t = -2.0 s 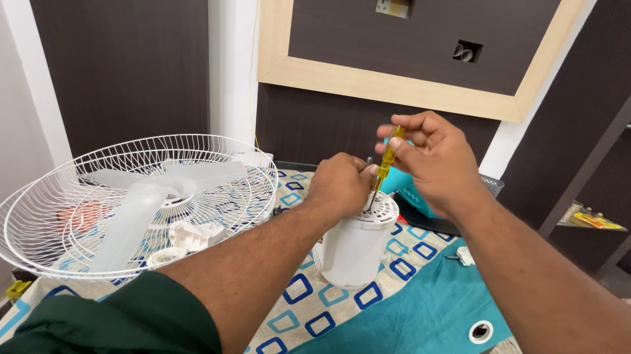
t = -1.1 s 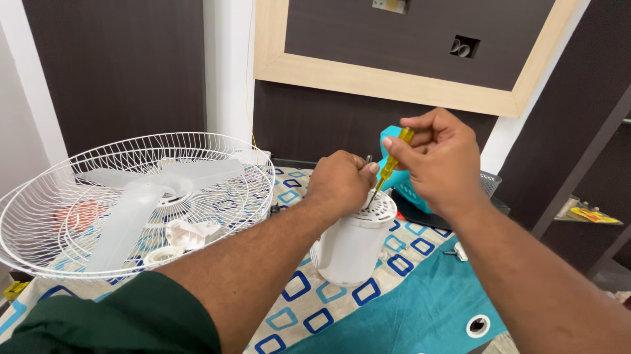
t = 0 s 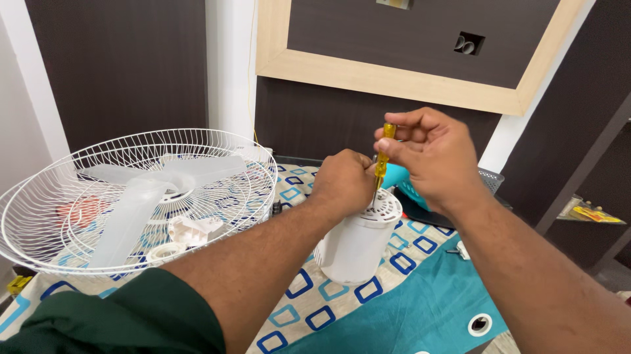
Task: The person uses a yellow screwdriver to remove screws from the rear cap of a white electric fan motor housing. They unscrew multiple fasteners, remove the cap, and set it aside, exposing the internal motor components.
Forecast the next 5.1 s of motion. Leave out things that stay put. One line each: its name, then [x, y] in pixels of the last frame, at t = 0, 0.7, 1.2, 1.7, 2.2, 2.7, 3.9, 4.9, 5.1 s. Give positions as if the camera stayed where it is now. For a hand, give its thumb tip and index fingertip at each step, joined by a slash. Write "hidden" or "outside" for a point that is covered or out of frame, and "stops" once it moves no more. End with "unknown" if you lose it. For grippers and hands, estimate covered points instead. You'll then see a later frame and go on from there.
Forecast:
yellow screwdriver: [383, 162] [413, 162] [458, 293] [425, 246] hidden hidden hidden hidden hidden
white fan motor housing: [357, 240] [356, 240] [359, 239] [354, 230] [352, 219] [354, 219] [360, 213] [355, 224] [353, 225]
left hand: [381, 166]/[374, 181] [380, 170]/[373, 187] [376, 186]/[383, 191] [367, 174]/[357, 180] [367, 165]/[353, 168] [361, 176]/[362, 160] [348, 196]/[319, 184] [380, 177]/[371, 176] [379, 178]/[369, 179]
right hand: [384, 140]/[387, 123] [420, 131]/[443, 120] [437, 257]/[443, 242] [416, 251]/[412, 242] [413, 238]/[412, 238] [412, 229]/[412, 227] [395, 193]/[389, 190] [375, 198]/[379, 191] [374, 206]/[377, 198]

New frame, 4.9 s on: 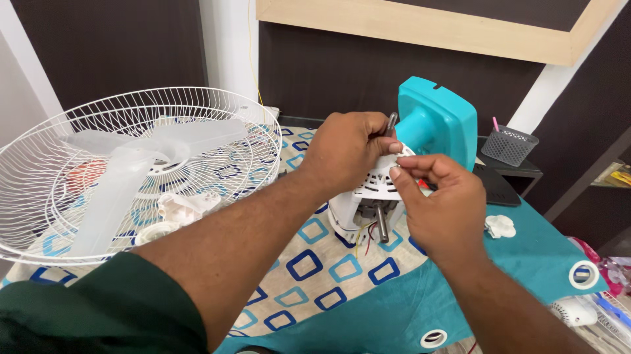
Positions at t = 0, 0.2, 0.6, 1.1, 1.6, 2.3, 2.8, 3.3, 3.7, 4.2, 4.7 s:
yellow screwdriver: hidden hidden hidden hidden hidden hidden [443, 240] [443, 240] [443, 240] [443, 240] [473, 240]
small metal screw: [396, 166] [390, 173] [390, 183] [389, 188] [393, 186] [390, 187] hidden hidden hidden hidden hidden
left hand: [401, 144]/[389, 143] [399, 146]/[387, 146] [407, 155]/[400, 152] [411, 157]/[403, 155] [413, 160]/[406, 156] [411, 162]/[400, 157] [418, 167]/[403, 160] [416, 163]/[403, 159] [413, 161]/[403, 156] [410, 156]/[400, 154] [408, 155]/[398, 153]
right hand: [394, 170]/[399, 161] [391, 179]/[395, 170] [396, 185]/[396, 176] [395, 192]/[398, 182] [400, 195]/[403, 185] [396, 186]/[391, 194] [392, 187]/[388, 200] [390, 182]/[384, 184] [393, 184]/[410, 179] [445, 220]/[460, 207] [461, 231]/[458, 205]

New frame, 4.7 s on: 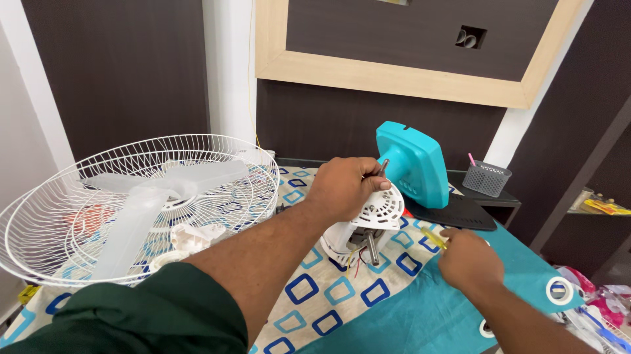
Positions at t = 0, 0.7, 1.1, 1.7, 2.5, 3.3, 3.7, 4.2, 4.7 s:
yellow screwdriver: [437, 240] [409, 169] [399, 175] [397, 180] [392, 177] [386, 173] stops
right hand: [446, 253]/[441, 229] [403, 167]/[439, 126] [397, 173]/[432, 136] [399, 174]/[437, 145] [402, 147]/[411, 138] [404, 148]/[402, 115] [403, 145]/[400, 126] [410, 150]/[404, 131] [400, 155]/[410, 128]

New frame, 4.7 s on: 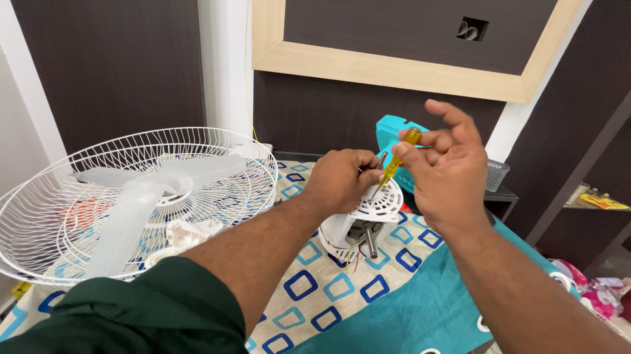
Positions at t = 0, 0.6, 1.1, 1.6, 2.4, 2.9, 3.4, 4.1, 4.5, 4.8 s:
yellow screwdriver: [393, 165] [395, 167] [395, 166] [390, 167] [395, 168] [391, 172] [400, 180] [429, 232] [420, 239] [434, 249]
left hand: [383, 176]/[378, 174] [385, 177]/[380, 175] [383, 175]/[377, 174] [382, 178]/[380, 174] [385, 177]/[386, 167] [386, 180]/[384, 175] [389, 187]/[383, 182] [382, 175]/[376, 168] [374, 165]/[372, 161] [376, 168]/[374, 162]
right hand: [403, 149]/[413, 122] [403, 146]/[412, 126] [404, 153]/[413, 128] [395, 158]/[405, 132] [387, 157]/[409, 135] [385, 162]/[407, 133] [395, 164]/[425, 138] [418, 238]/[432, 203] [422, 253]/[416, 237] [395, 227]/[397, 220]

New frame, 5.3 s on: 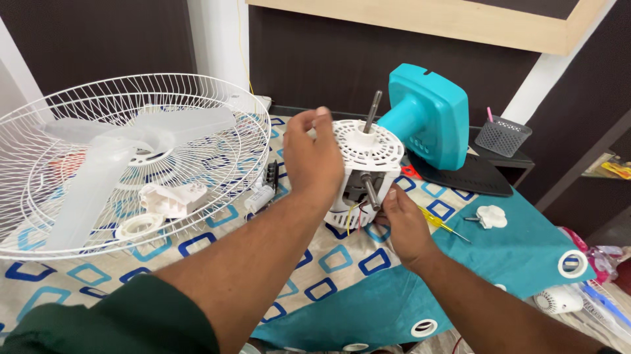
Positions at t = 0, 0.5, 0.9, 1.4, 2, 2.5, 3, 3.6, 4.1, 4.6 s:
white fan motor housing: [363, 175] [355, 177] [356, 176] [359, 169] [373, 184] [377, 182] [381, 196] [380, 185] [371, 179] [362, 186]
left hand: [322, 111]/[316, 117] [315, 206]/[285, 193] [363, 230]/[338, 189] [373, 215]/[333, 174] [369, 210]/[351, 193] [378, 224]/[356, 184] [360, 206]/[363, 208] [341, 184]/[352, 190] [355, 197]/[326, 169] [312, 173]/[330, 167]
right hand: [391, 191]/[375, 184] [392, 188]/[369, 192] [387, 195]/[375, 176] [385, 193]/[378, 179] [383, 209]/[382, 182] [393, 207]/[381, 182] [429, 190]/[391, 184] [421, 180]/[395, 178] [412, 176]/[393, 178] [481, 196]/[394, 204]

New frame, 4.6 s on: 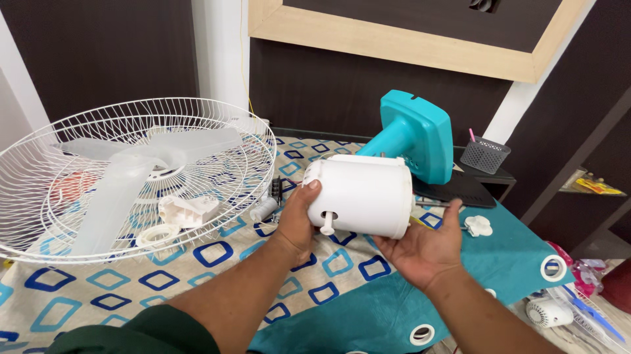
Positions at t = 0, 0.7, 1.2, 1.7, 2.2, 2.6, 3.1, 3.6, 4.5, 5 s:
white fan motor housing: [359, 195] [356, 208] [350, 181] [330, 183] [336, 182] [333, 183] [328, 188] [330, 187] [337, 189] [338, 188]
teal fan base: [412, 135] [412, 135] [412, 135] [412, 135] [412, 135] [411, 135] [368, 123] [355, 115] [375, 123] [375, 124]
white plastic bracket: [188, 210] [188, 210] [188, 210] [188, 210] [188, 210] [188, 210] [188, 210] [188, 210] [188, 210] [209, 201]
left hand: [315, 181]/[329, 178] [280, 175]/[309, 175] [313, 175]/[335, 182] [317, 176]/[327, 175] [335, 189]/[317, 171] [331, 185]/[316, 173] [339, 183]/[285, 177] [342, 181]/[291, 179] [306, 185]/[292, 161] [214, 217]/[192, 191]
right hand: [466, 202]/[388, 212] [424, 184]/[374, 202] [399, 175]/[354, 183] [369, 183]/[342, 191] [388, 190]/[365, 204] [373, 204]/[358, 218] [368, 195]/[354, 211] [371, 198]/[358, 212] [376, 202]/[368, 206] [379, 202]/[369, 207]

